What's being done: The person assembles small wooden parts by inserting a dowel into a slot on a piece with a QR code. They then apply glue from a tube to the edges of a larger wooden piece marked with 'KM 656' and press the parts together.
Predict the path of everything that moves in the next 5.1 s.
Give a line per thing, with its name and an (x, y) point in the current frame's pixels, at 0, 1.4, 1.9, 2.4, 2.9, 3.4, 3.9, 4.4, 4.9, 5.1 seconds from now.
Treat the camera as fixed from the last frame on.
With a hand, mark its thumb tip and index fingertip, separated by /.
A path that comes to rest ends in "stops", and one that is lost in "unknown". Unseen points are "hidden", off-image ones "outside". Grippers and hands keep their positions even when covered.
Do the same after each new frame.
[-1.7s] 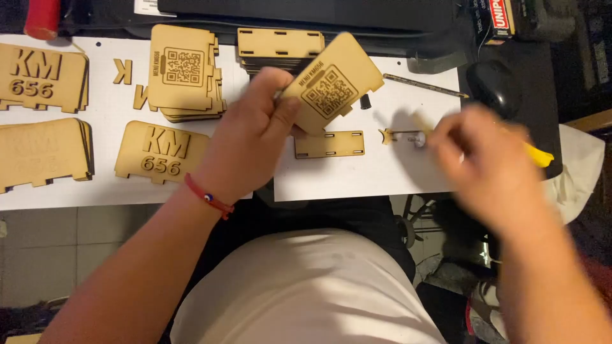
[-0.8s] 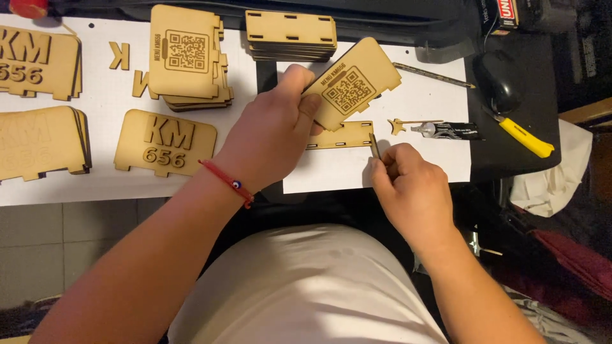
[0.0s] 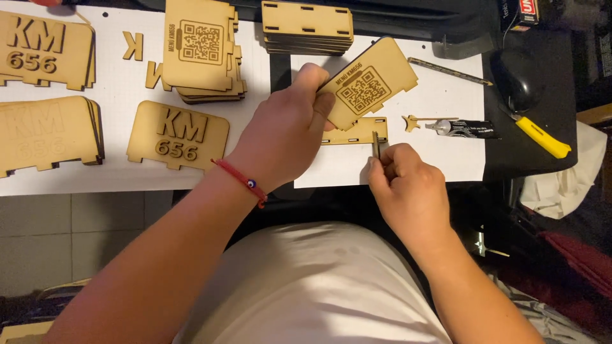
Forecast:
wooden panel with QR code: (368, 84) (361, 78) (361, 70) (405, 87) (352, 38) (370, 47) (373, 51) (378, 57) stops
small flat wooden stick: (376, 146) (334, 149) (378, 180) (517, 154) (401, 156) (393, 151) (330, 151) (345, 149) (381, 147) (388, 146)
left hand: (327, 92)/(326, 101) (320, 93)/(325, 96) (328, 91)/(336, 90) (364, 108)/(383, 120) (317, 73)/(331, 76) (337, 74)/(345, 79) (336, 77)/(345, 78) (339, 82)/(344, 84) stops
right hand: (377, 164)/(385, 167) (336, 167)/(349, 173) (381, 191)/(378, 199) (514, 175)/(517, 175) (406, 171)/(409, 182) (396, 171)/(405, 166) (336, 176)/(343, 170) (351, 174)/(359, 171) (386, 170)/(393, 167) (392, 169)/(400, 169)

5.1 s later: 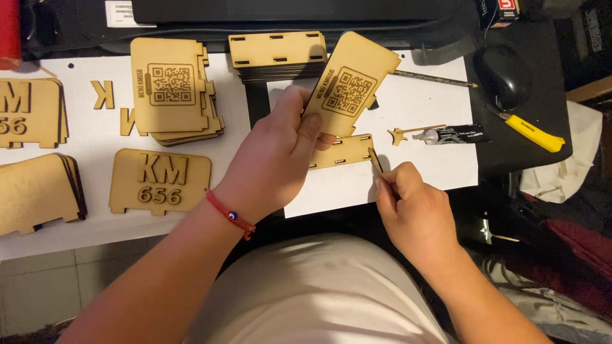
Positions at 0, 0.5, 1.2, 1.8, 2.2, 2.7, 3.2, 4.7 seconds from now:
wooden panel with QR code: (351, 85) (351, 82) (399, 114) (432, 136) (429, 140) (426, 140) (441, 159) (493, 172)
small flat wooden stick: (376, 162) (404, 157) (455, 143) (468, 157) (490, 168) (487, 151) (485, 180) (493, 169)
left hand: (313, 116)/(321, 114) (314, 114)/(322, 112) (361, 147)/(379, 142) (372, 189)/(391, 163) (372, 191)/(390, 168) (367, 189)/(387, 167) (391, 192)/(413, 186) (425, 226)/(443, 197)
right hand: (383, 185)/(390, 185) (411, 179)/(417, 173) (486, 144)/(473, 130) (495, 169)/(478, 162) (522, 179)/(497, 174) (517, 159)/(493, 156) (507, 173)/(517, 180) (508, 174)/(500, 163)

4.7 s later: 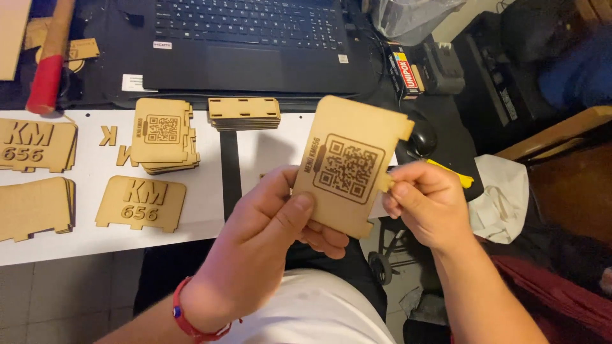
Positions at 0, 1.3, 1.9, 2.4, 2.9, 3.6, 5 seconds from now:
wooden panel with QR code: (351, 166) (297, 181) stops
small flat wooden stick: (389, 185) (362, 197) (358, 197) (356, 197) (351, 204) (348, 205) (351, 214)
left hand: (311, 197)/(332, 188) (271, 176)/(255, 187) (271, 178)/(257, 185) (269, 179)/(257, 187) (269, 182)/(260, 187) (269, 186)/(264, 188) (281, 201)/(295, 182)
right hand: (398, 188)/(393, 181) (338, 182)/(357, 193) (338, 183)/(352, 195) (334, 181)/(351, 195) (332, 181)/(345, 198) (336, 186)/(347, 198) (361, 214)/(360, 227)

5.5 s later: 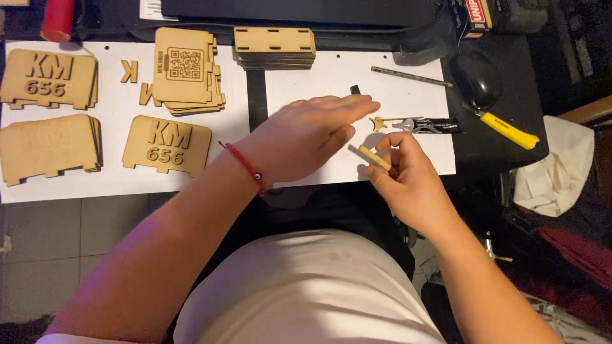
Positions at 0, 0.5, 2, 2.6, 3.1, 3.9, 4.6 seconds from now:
small flat wooden stick: (376, 159) (377, 127) (355, 132) (334, 156) (315, 175) (351, 143) (358, 129)
left hand: (355, 127)/(375, 110) (337, 126)/(372, 107) (340, 125)/(370, 107) (342, 126)/(368, 106) (338, 125)/(371, 106) (334, 128)/(368, 105) (328, 133)/(364, 109)
right hand: (368, 168)/(379, 156) (378, 148)/(379, 147) (358, 141)/(361, 141) (336, 163)/(343, 167) (317, 179)/(328, 186) (357, 149)/(358, 151) (366, 137)/(366, 137)

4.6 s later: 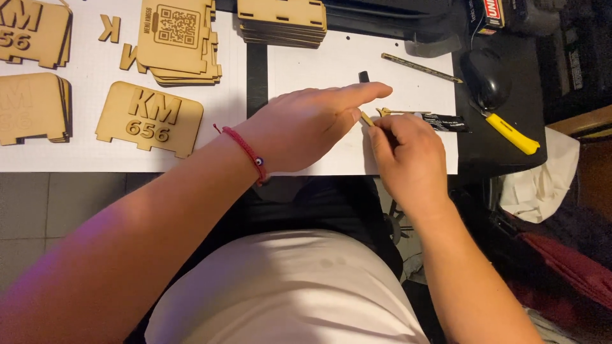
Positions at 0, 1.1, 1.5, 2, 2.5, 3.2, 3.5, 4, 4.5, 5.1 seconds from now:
wooden panel with QR code: hidden (351, 82) (329, 84) outside hidden hidden hidden (413, 53) (342, 107) (337, 95)
slotted wooden base strip: hidden (352, 108) (338, 109) (341, 27) (439, 1) hidden (593, 114) (466, 98) (369, 130) (341, 103)
small flat wooden stick: (367, 120) (450, 142) (389, 152) (388, 154) (388, 143) (506, 99) (504, 108) (503, 119) (494, 80) (382, 97)
left hand: (337, 121)/(378, 98) (334, 76)/(373, 38) (315, 78)/(353, 30) outside unknown
right hand: (375, 130)/(375, 129) (460, 153)/(451, 149) (398, 154)/(391, 152) (398, 162)/(387, 158) (397, 157)/(392, 146) (478, 100)/(456, 132) (320, 279)/(323, 281) (468, 130)/(473, 99) (501, 90)/(488, 93) (375, 104)/(378, 105)

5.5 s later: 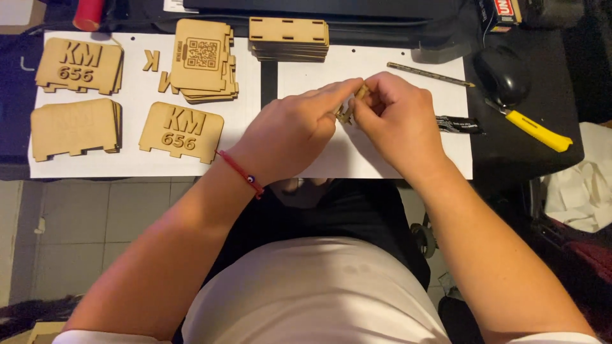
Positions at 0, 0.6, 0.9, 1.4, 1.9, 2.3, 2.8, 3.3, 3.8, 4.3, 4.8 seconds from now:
wooden panel with QR code: hidden hidden hidden hidden hidden hidden hidden hidden hidden (346, 121) (359, 116)
slotted wooden base strip: (339, 114) (341, 113) (339, 111) (338, 111) hidden hidden hidden hidden hidden (352, 131) (366, 125)
small flat wooden stick: (361, 94) (360, 96) (361, 94) (364, 85) (346, 121) (361, 120) (381, 117) (401, 115) (425, 128) (442, 148) (424, 166)
left hand: (319, 118)/(360, 79) (320, 118)/(359, 80) (320, 119)/(359, 82) (322, 117)/(358, 81) (336, 109)/(356, 83) (331, 107)/(356, 81) (331, 103)/(356, 82) (341, 111)/(358, 83) (345, 108)/(359, 84) (353, 113)/(367, 87) (356, 113)/(355, 59)
right hand: (360, 104)/(360, 107) (359, 105)/(362, 113) (362, 103)/(361, 107) (363, 91)/(370, 100) (342, 122)/(353, 142) (324, 144)/(342, 161) (347, 109)/(358, 124) (405, 106)/(406, 117) (431, 125)/(431, 124) (451, 143)/(450, 142) (428, 162)/(427, 161)

